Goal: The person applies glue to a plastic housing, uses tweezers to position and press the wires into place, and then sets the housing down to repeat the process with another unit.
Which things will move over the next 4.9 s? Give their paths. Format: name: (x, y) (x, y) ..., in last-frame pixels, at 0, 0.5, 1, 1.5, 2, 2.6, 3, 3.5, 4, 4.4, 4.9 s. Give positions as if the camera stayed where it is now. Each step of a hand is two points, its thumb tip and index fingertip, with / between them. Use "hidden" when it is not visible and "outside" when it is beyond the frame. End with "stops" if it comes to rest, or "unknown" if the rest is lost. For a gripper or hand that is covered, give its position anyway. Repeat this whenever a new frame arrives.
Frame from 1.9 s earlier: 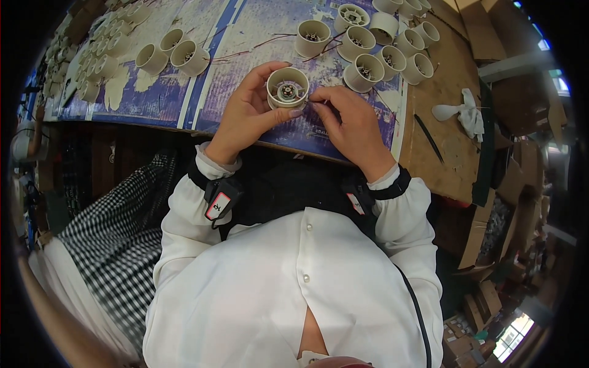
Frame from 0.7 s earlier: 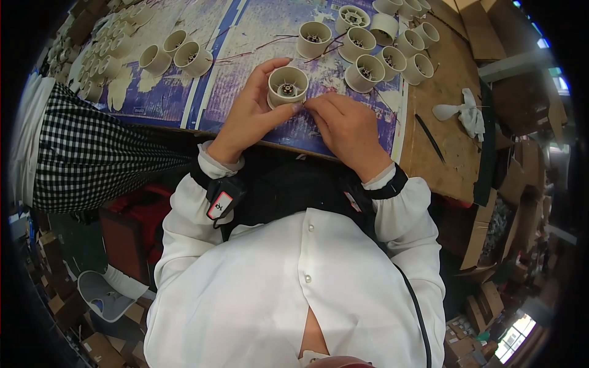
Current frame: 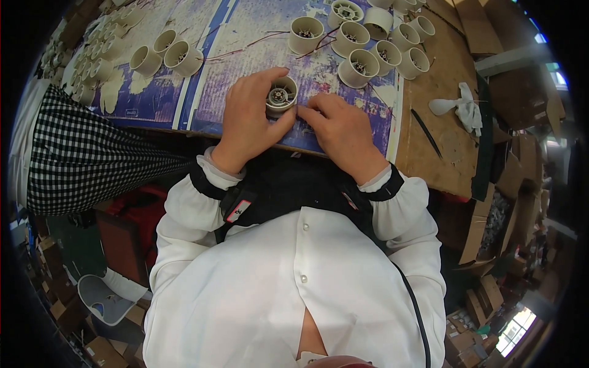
black tweezers: (427, 132) (427, 132) (421, 128) (373, 67) (347, 72) (316, 56) (313, 66) stops
right hand: (316, 123)/(304, 112) (380, 104)/(373, 92) (424, 134)/(425, 123) (374, 74)/(375, 62) (342, 86)/(347, 78) (316, 74)/(324, 59) (310, 89)/(315, 74) (306, 93)/(309, 78) (308, 93)/(313, 77) stops

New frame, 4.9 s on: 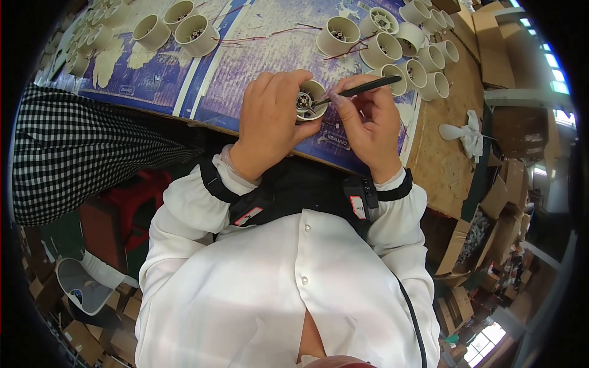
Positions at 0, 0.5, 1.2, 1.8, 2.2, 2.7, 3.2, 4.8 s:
cream plastic housing with wires: (310, 100) (309, 100) (309, 100) (308, 100) (309, 99) (308, 100) (307, 100) (264, 67)
black tweezers: (358, 89) (354, 89) (355, 90) (352, 92) (353, 91) (350, 92) (349, 94) (399, 144)
left hand: (312, 113)/(309, 76) (310, 117)/(309, 78) (313, 116)/(309, 77) (312, 117)/(307, 76) (312, 116)/(309, 75) (311, 117)/(308, 77) (312, 117)/(307, 77) (283, 75)/(261, 46)
right hand: (335, 102)/(343, 85) (331, 101)/(340, 86) (333, 102)/(341, 86) (328, 103)/(336, 89) (329, 101)/(335, 88) (329, 102)/(333, 89) (329, 103)/(332, 91) (438, 128)/(449, 124)

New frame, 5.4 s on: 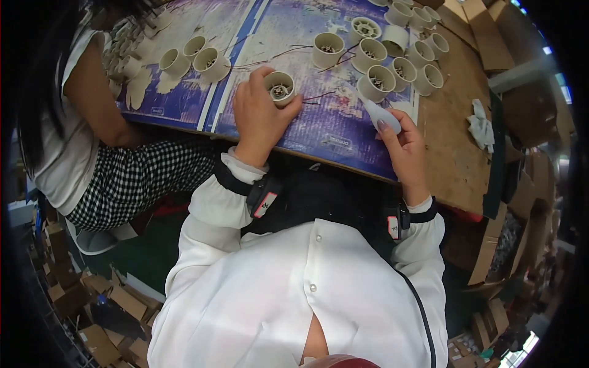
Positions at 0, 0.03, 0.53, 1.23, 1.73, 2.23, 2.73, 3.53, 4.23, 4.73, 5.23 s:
cream plastic housing with wires: (280, 89) (279, 90) (278, 86) (278, 89) (277, 90) (279, 89) (277, 90) (276, 91) (274, 91) (274, 92) (253, 90)
translucent glue squeeze bottle: (382, 118) (380, 119) (368, 127) (366, 129) (364, 125) (364, 131) (363, 134) (360, 132) (362, 131) (410, 127) (414, 128)
right hand: (380, 127)/(379, 112) (378, 128)/(377, 113) (364, 137)/(366, 125) (364, 138)/(367, 124) (364, 136)/(367, 121) (363, 141)/(369, 122) (369, 142)/(369, 123) (373, 145)/(361, 121) (372, 141)/(366, 120) (403, 135)/(412, 121) (408, 132)/(413, 120)

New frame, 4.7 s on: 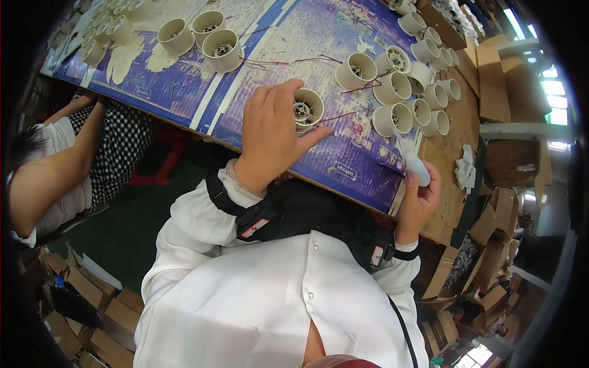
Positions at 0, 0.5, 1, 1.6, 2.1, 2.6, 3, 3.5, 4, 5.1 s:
cream plastic housing with wires: (306, 109) (286, 102) (199, 58) (189, 54) stops
translucent glue squeeze bottle: (416, 167) (418, 167) (428, 169) (439, 168) (435, 160) stops
cream plastic housing with wires: (355, 72) (355, 72) (355, 72) (355, 72) (355, 72) (355, 72) (355, 72) (355, 72) (342, 61) (307, 123)
left hand: (322, 128)/(302, 85) (300, 117)/(284, 76) (219, 69)/(220, 41) (272, 87)/(267, 78) (361, 109)/(359, 99) (364, 172)/(379, 156) (317, 193)/(325, 179) (322, 84)/(333, 60) (352, 73)/(349, 40) (304, 148)/(328, 100)
right hand: (407, 172)/(418, 161) (412, 170)/(418, 159) (425, 171)/(429, 160) (432, 167)/(437, 156) (417, 158)/(430, 151) (388, 175)/(419, 165) (314, 163)/(322, 151) (377, 162)/(387, 148) (366, 130)/(372, 116) (338, 134)/(345, 117)

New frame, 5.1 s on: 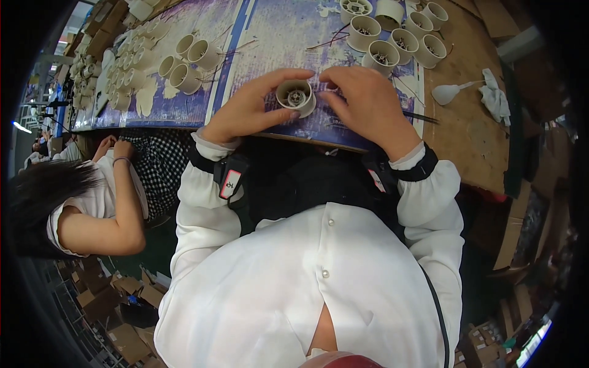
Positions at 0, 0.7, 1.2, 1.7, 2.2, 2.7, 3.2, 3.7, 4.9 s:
cream plastic housing with wires: (295, 98) (285, 85) (289, 88) (299, 93) (291, 86) (282, 79) (280, 78) (283, 81) (286, 88)
left hand: (298, 119)/(305, 71) (296, 97)/(286, 61) (304, 107)/(293, 65) (307, 109)/(302, 70) (305, 103)/(293, 62) (292, 84)/(283, 55) (290, 86)/(280, 56) (295, 95)/(285, 63) (306, 97)/(288, 79)
right hand: (328, 98)/(327, 80) (320, 99)/(319, 84) (321, 95)/(320, 88) (324, 97)/(323, 90) (324, 96)/(321, 89) (325, 94)/(321, 83) (332, 92)/(328, 85) (320, 93)/(320, 84) (325, 108)/(317, 100)

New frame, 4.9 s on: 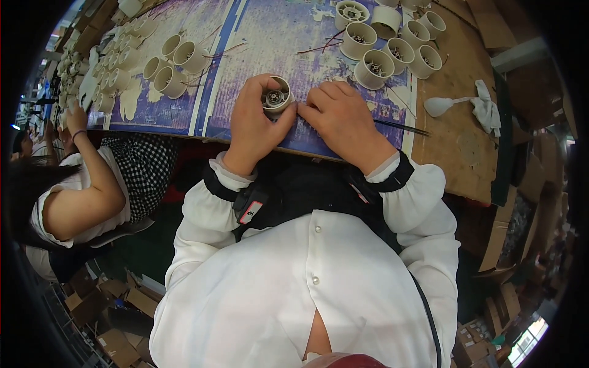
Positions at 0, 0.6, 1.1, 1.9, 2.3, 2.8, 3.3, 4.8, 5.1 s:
black tweezers: (396, 125) (396, 123) (349, 69) (316, 74) (314, 75) (318, 73) (317, 75) (315, 78) (312, 80)
cream plastic housing with wires: (274, 96) (278, 95) (281, 94) (289, 94) (288, 94) (287, 94) (287, 94) (287, 94) hidden
left hand: (294, 106)/(277, 86) (294, 102)/(275, 86) (298, 101)/(273, 74) (301, 106)/(280, 72) stops
right hand: (313, 118)/(306, 108) (396, 126)/(390, 114) (353, 71)/(352, 59) (303, 84)/(300, 77) (303, 85)/(300, 78) (305, 85)/(302, 76) (303, 86)/(300, 79) stops

